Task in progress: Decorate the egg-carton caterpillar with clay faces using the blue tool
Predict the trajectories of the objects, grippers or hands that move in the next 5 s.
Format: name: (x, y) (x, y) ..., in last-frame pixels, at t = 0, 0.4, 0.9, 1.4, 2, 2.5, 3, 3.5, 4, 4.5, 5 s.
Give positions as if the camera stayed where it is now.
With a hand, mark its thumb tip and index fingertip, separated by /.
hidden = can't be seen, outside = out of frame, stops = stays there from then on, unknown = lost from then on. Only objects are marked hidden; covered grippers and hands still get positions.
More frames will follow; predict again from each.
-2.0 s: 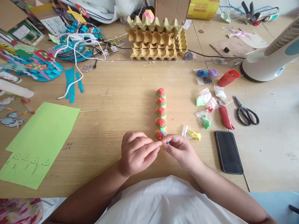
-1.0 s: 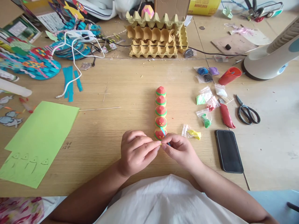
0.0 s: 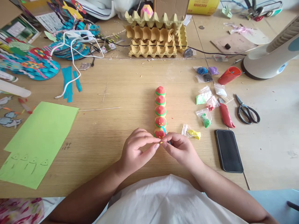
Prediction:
blue plastic sculpting tool: (165, 133) (165, 132) (165, 133) (165, 132) (181, 119) (175, 108) (171, 110) stops
thin yellow clay strip: (160, 142) (160, 142) (159, 143) (159, 142) (154, 128) (164, 115) (157, 108) (159, 110) stops
tiny yellow clay dot: hidden hidden hidden (161, 143) (173, 123) (167, 115) (163, 112) (161, 112) stops
left hand: (158, 140)/(163, 139) (158, 140)/(162, 140) (158, 141)/(161, 142) (158, 140)/(161, 140) (153, 128)/(156, 123) (163, 113)/(166, 111) (156, 107)/(159, 104) (158, 109)/(161, 103) stops
right hand: (163, 140)/(163, 142) (162, 142)/(162, 143) (162, 142)/(161, 145) (162, 142)/(161, 144) (174, 119)/(174, 119) (168, 112)/(168, 114) (166, 111)/(168, 113) (164, 110)/(167, 112) stops

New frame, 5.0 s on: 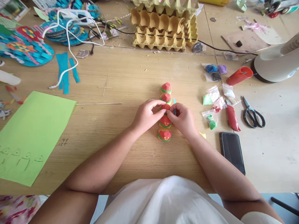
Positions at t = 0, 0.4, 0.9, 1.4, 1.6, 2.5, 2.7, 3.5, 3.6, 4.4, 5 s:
blue plastic sculpting tool: (175, 111) (175, 111) (180, 109) (182, 128) (181, 138) (174, 144) (174, 145) (175, 141) (173, 134) (177, 143) (173, 141)
thin yellow clay strip: (165, 108) (165, 107) (162, 103) (169, 118) (171, 135) (171, 146) (170, 147) (169, 144) (170, 143) (172, 144) (169, 148)
left hand: (165, 108)/(167, 101) (165, 107)/(167, 101) (162, 103)/(164, 100) (168, 116)/(171, 114) (169, 133)/(175, 132) (170, 145)/(175, 144) (169, 145)/(173, 146) (164, 143)/(172, 142) (164, 142)/(172, 142) (169, 149)/(173, 143) (166, 145)/(171, 146)
right hand: (168, 109)/(172, 112) (168, 110)/(172, 113) (173, 105)/(176, 110) (181, 125)/(178, 130) (178, 132)/(175, 135) (169, 146)/(163, 133) (168, 148)/(163, 136) (174, 142)/(173, 144) (177, 139)/(179, 148) (174, 141)/(175, 152) (171, 144)/(168, 150)

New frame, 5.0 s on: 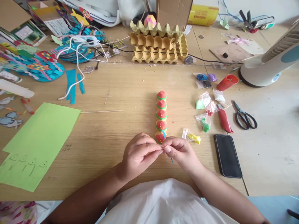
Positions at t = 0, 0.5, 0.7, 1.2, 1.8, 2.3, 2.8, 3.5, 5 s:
right hand: (165, 144)/(163, 151) (163, 145)/(163, 153) (163, 147)/(161, 149) (162, 148)/(163, 151) (169, 139)/(164, 150) (162, 149)/(161, 151) (162, 147)/(163, 153) (163, 145)/(164, 152) (163, 144)/(164, 151)

